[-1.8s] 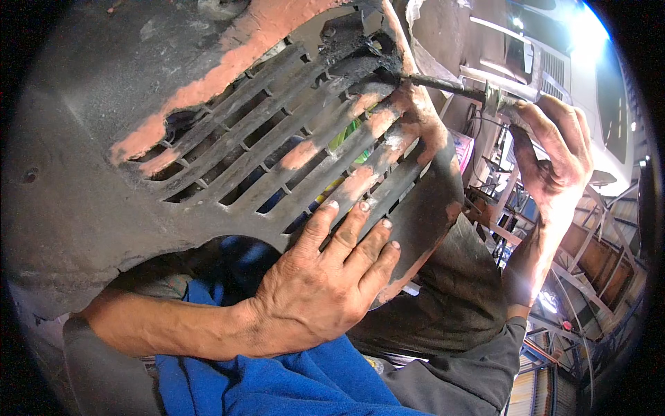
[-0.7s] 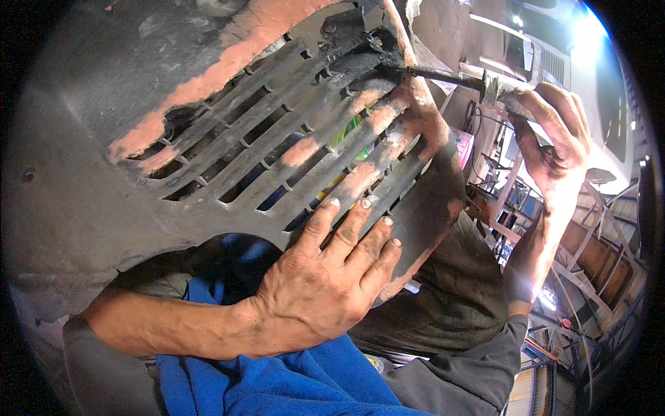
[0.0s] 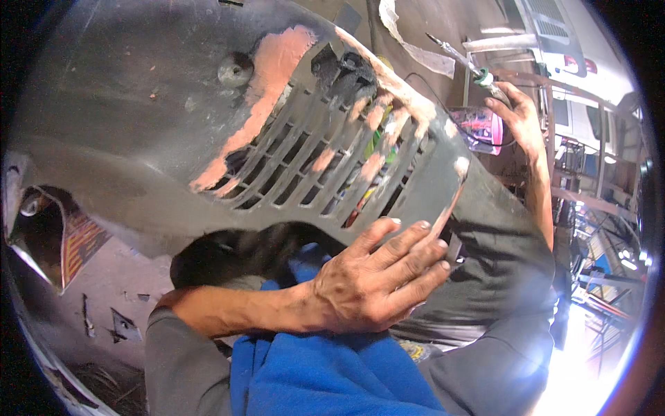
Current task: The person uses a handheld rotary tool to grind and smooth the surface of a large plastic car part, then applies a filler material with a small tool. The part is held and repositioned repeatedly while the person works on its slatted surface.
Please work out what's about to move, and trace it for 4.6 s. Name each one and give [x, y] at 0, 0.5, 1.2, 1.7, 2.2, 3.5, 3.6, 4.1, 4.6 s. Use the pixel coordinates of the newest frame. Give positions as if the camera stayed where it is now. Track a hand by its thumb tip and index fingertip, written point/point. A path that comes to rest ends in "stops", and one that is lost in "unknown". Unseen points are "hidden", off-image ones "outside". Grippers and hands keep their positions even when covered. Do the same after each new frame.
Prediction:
soldering iron: [484, 80] [518, 112] [499, 132] [488, 143] [400, 143] [399, 136] [406, 134] [485, 112] [521, 82]
left hand: [412, 294]/[437, 268] [385, 321]/[395, 312] [293, 261]/[289, 254] [267, 269]/[261, 254] [236, 282]/[181, 284] [201, 256]/[151, 269] stops
right hand: [490, 102]/[489, 89] [507, 129]/[507, 122] [541, 238]/[549, 231] [481, 159]/[482, 149] [387, 148]/[394, 142] [399, 145]/[401, 139] [408, 143]/[410, 135] [494, 137]/[494, 115] [543, 110]/[534, 85]

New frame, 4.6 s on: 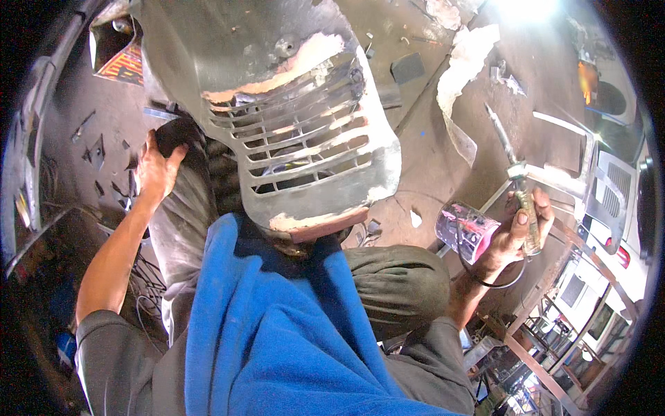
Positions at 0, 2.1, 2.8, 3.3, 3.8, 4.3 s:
soldering iron: [517, 177] [357, 127] [348, 112] [339, 107] [341, 102] [346, 111]
right hand: [526, 213]/[534, 192] [357, 154]/[369, 128] [339, 133]/[361, 115] [328, 130]/[354, 110] [331, 126]/[353, 102] [338, 136]/[357, 113]

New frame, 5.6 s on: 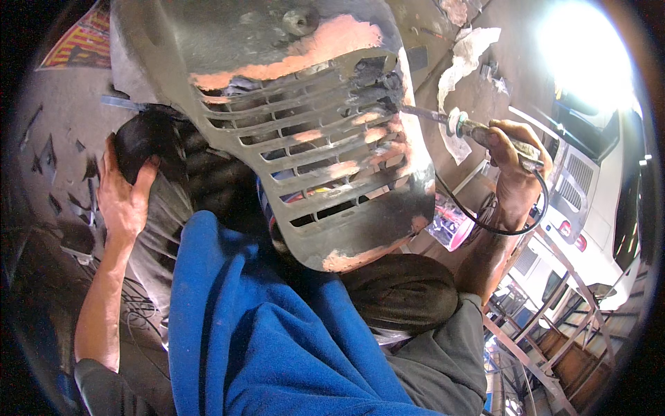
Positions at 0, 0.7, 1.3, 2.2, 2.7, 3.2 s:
soldering iron: [464, 126] [493, 126] [434, 216] [404, 181] [422, 181] [422, 181]
left hand: [150, 161]/[111, 136] [150, 161]/[114, 135] [143, 152]/[104, 129] [145, 199]/[103, 179] [98, 225]/[85, 219] [106, 168]/[69, 159]
right hand: [487, 130]/[492, 124] [526, 132]/[518, 126] [418, 220]/[434, 211] [415, 170]/[425, 162] [501, 208]/[517, 205] [466, 301]/[523, 295]

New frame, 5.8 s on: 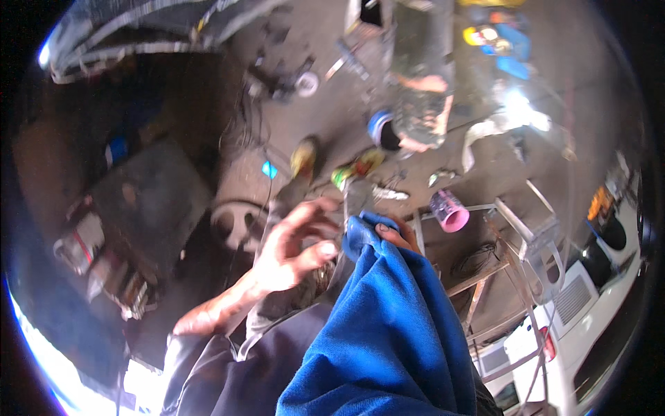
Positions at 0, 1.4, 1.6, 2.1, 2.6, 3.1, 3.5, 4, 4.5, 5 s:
blue cloth: [384, 328] [208, 331] [575, 369] [385, 331] hidden hidden hidden hidden hidden hidden
right hand: [361, 240]/[367, 219] [348, 347]/[389, 316] [416, 355]/[459, 335] [400, 296]/[415, 270] [315, 263]/[312, 260] [254, 260]/[262, 251] [272, 290]/[271, 286] [229, 303]/[221, 300] [213, 296]/[210, 298] [288, 242]/[281, 231]

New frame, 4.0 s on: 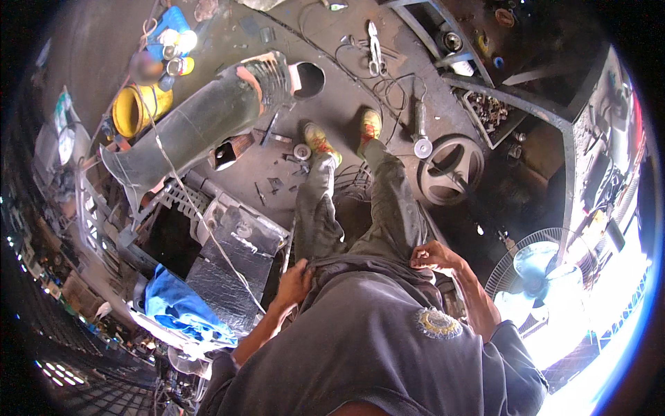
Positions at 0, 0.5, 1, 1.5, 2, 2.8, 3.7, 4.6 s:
angle grinder: [421, 129] [421, 129] [421, 129] [421, 109] [444, 128] [355, 68] [352, 6] [266, 19]
left hand: [313, 269]/[308, 269] [331, 283]/[324, 281] [325, 243]/[319, 240] [321, 146]/[320, 137] [343, 137]/[341, 127] [377, 109]/[358, 99] [324, 98]/[316, 86] [276, 119]/[284, 111]
right hand: [411, 265]/[413, 267] [419, 267]/[426, 267] [425, 161]/[417, 164] [441, 119]/[436, 114] [460, 121]/[459, 118] [351, 81]/[350, 63] [333, 33]/[331, 21] [268, 51]/[247, 43]

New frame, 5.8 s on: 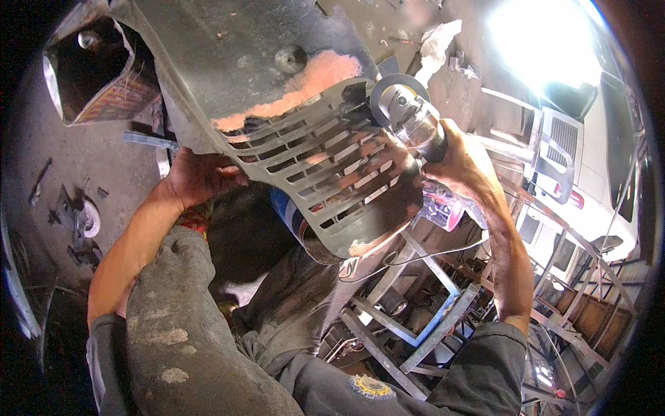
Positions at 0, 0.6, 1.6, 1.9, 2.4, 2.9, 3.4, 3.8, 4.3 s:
angle grinder: [418, 127] [416, 127] [404, 121] [402, 118] [440, 166] [443, 217] [320, 167] [322, 136] [322, 128]
gray plastic bumper with slatted grille: [244, 57] [243, 57] [237, 63] [235, 62] [222, 7] stops
left hand: [198, 124]/[238, 139] [245, 191]/[260, 194] [274, 176]/[285, 188] [274, 173]/[285, 185] [278, 208]/[275, 212] [400, 321]/[375, 280] [244, 276]/[249, 194] [211, 249]/[215, 157] [195, 216]/[205, 147]
right hand: [429, 164]/[436, 129] [427, 169]/[435, 129] [425, 162]/[432, 127] [423, 156]/[430, 120] [446, 212]/[454, 145] [433, 238]/[435, 202] [330, 162]/[318, 140] [306, 124]/[320, 117] [309, 124]/[313, 117]

